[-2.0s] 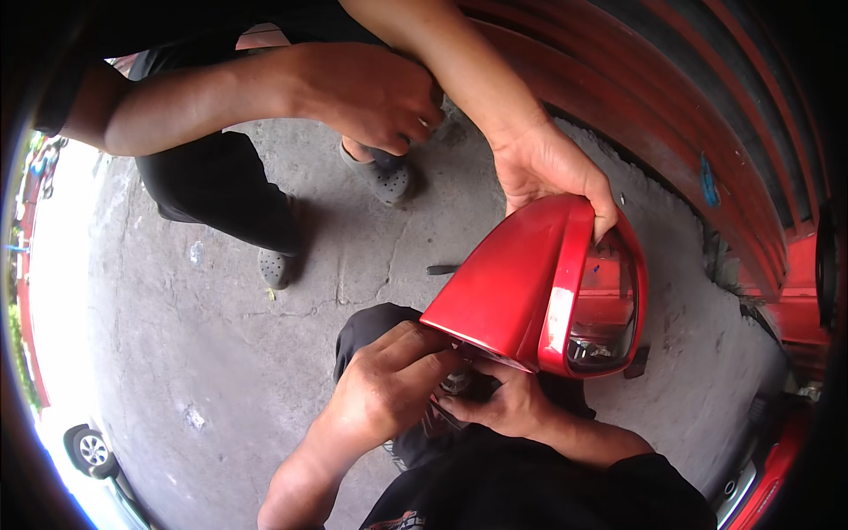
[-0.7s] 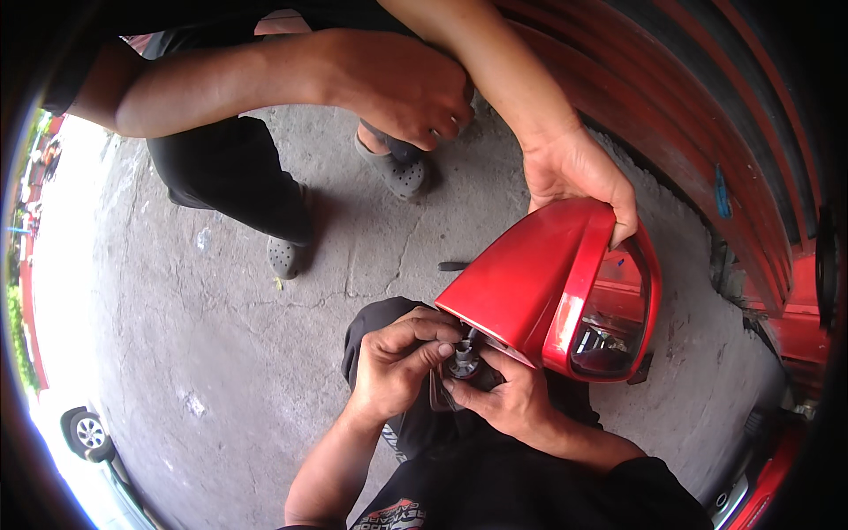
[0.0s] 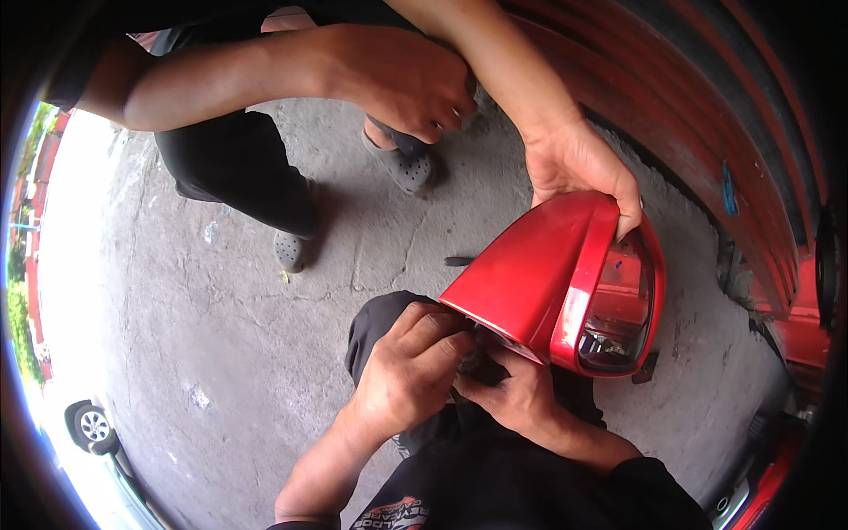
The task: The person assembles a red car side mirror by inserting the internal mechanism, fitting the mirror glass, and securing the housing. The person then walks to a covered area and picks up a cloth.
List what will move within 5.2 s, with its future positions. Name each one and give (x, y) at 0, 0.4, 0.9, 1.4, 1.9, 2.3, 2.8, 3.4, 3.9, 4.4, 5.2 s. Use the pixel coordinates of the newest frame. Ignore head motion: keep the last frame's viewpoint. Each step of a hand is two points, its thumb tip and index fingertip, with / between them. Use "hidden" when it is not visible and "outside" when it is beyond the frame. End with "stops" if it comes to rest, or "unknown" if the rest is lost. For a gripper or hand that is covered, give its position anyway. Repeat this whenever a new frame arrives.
red mirror mounting base with metal pivot: (469, 364) (473, 368) (455, 361) (461, 359) (470, 359) (461, 359) (467, 358) (503, 378) (502, 405) (499, 403) (473, 376)
left hand: (450, 366)/(475, 340) (450, 369)/(477, 334) (445, 346)/(435, 314) (471, 346)/(456, 316) (471, 338)/(461, 316) (407, 324)/(395, 296) (436, 369)/(409, 328) (447, 330)/(461, 310) (481, 333)/(498, 312) (493, 345)/(506, 322) (470, 334)/(477, 323)
right hand: (456, 378)/(469, 352) (456, 371)/(470, 342) (451, 368)/(461, 336) (458, 363)/(462, 338) (453, 360)/(458, 336) (457, 373)/(462, 341) (469, 373)/(470, 340) (514, 376)/(493, 338) (547, 387)/(480, 366) (529, 391)/(477, 353) (473, 373)/(472, 347)

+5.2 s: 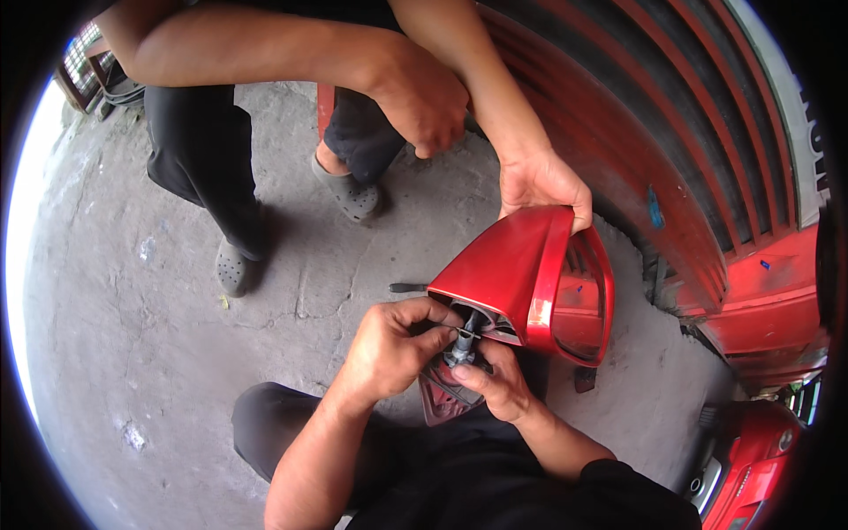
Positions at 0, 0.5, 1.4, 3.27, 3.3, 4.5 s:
left hand: (449, 335)/(454, 325) (452, 338)/(457, 329) (454, 327)/(457, 332) (449, 331)/(446, 336) (449, 329)/(446, 334) (455, 363)/(460, 326)
right hand: (457, 371)/(445, 353) (476, 338)/(453, 322) (475, 338)/(447, 326) (470, 343)/(451, 318) (471, 342)/(451, 317) (488, 317)/(445, 326)

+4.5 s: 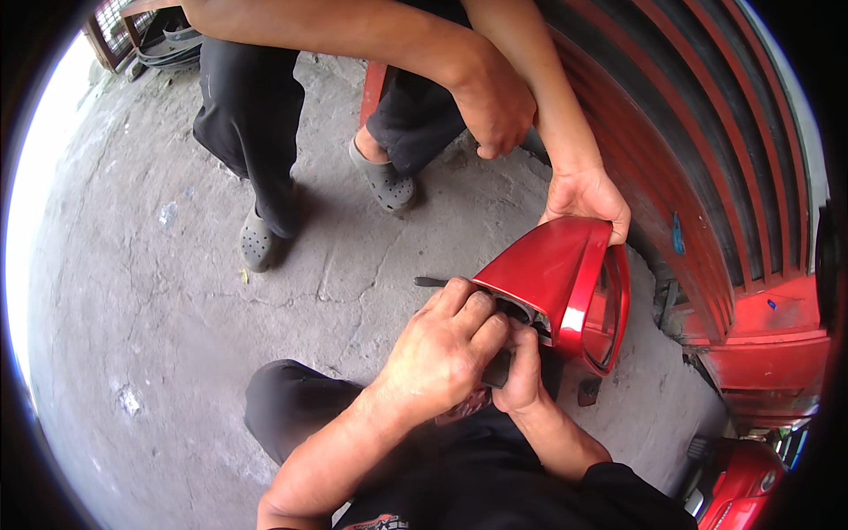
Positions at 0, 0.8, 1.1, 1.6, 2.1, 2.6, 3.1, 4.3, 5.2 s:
red mirror mounting base with metal pivot: (485, 379) (457, 368) (460, 375) (481, 360) (443, 348) (436, 340) (449, 338) (493, 379) (456, 370)
left hand: (490, 356)/(500, 321) (472, 434)/(410, 310) (477, 425)/(425, 328) (483, 346)/(494, 309) (449, 300)/(466, 287) (525, 366)/(555, 320) (377, 282)/(369, 278) (383, 278)/(369, 271) (457, 380)/(438, 349)
right hand: (520, 317)/(478, 321) (532, 319)/(472, 324) (532, 332)/(472, 336) (444, 372)/(451, 336) (429, 370)/(441, 330) (442, 334)/(435, 326) (436, 356)/(451, 315) (499, 394)/(493, 368) (486, 413)/(443, 346)

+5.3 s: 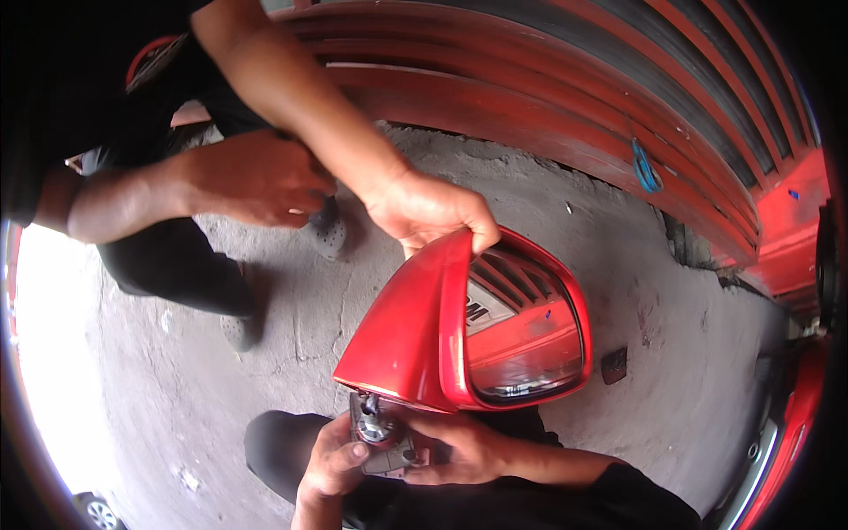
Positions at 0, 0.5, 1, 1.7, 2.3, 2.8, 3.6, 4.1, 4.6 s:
red side mirror housing: (464, 323) (491, 302) (550, 268) (513, 291) (502, 302) (495, 305) (442, 362) (469, 338) (467, 336)
red mirror mounting base with metal pivot: (380, 439) (428, 450) (463, 461) (414, 413) (399, 401) (399, 398) (368, 406) (387, 406) (385, 403)
left hand: (362, 448)/(386, 414) (399, 459)/(424, 418) (414, 453)/(461, 418) (414, 421)/(412, 389) (394, 399)/(395, 377) (395, 392)/(399, 371) (343, 373)/(362, 358) stops
right hand: (409, 478)/(391, 409) (580, 388)/(601, 287) (653, 332)/(626, 271) (594, 336)/(636, 272) (459, 373)/(446, 320) (443, 365)/(430, 308) (399, 280)/(397, 271) (400, 269)/(394, 254) (399, 270)/(399, 252)

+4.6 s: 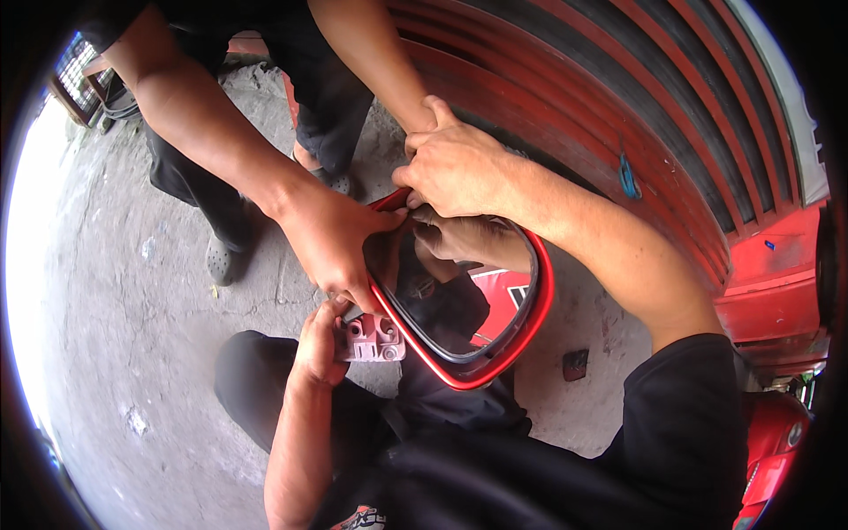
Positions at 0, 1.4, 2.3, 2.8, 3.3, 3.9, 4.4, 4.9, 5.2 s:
red side mirror housing: (457, 288) (448, 289) (434, 288) (424, 280) (423, 284) (433, 280) (425, 276) (428, 281) (426, 299)
red mirror mounting base with metal pivot: (371, 337) (336, 340) (299, 321) stops
left hand: (340, 298)/(355, 298) (325, 298)/(294, 291) (312, 331)/(272, 300) (386, 369)/(380, 340) (387, 356)/(337, 324) (445, 394)/(345, 334) (421, 390)/(311, 327) (428, 370)/(322, 330) (410, 374)/(327, 338)
right hand: (420, 201)/(422, 188) (414, 207)/(421, 197) (399, 206)/(405, 197) (398, 208)/(403, 199) (395, 207)/(402, 196) (396, 211)/(406, 199) (397, 215)/(410, 206) (397, 216)/(403, 206) (395, 212)/(401, 204)

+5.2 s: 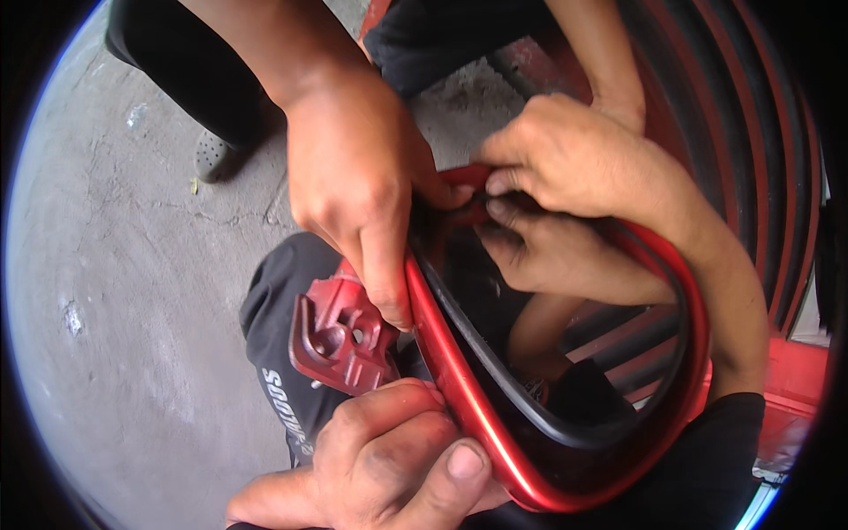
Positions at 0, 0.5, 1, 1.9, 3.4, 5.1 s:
red side mirror housing: (554, 342) (541, 325) (535, 311) (520, 313) (539, 325) (555, 310)
left hand: (511, 441)/(486, 435) (493, 449)/(478, 434) (513, 472)/(499, 450) (461, 458)/(470, 453) (547, 446)/(482, 431) (537, 461)/(509, 454)
right hand: (501, 184)/(508, 176) (497, 189)/(509, 176) (485, 185)/(489, 175) (485, 187)/(488, 170) (575, 450)/(641, 375) (615, 413)/(651, 364)

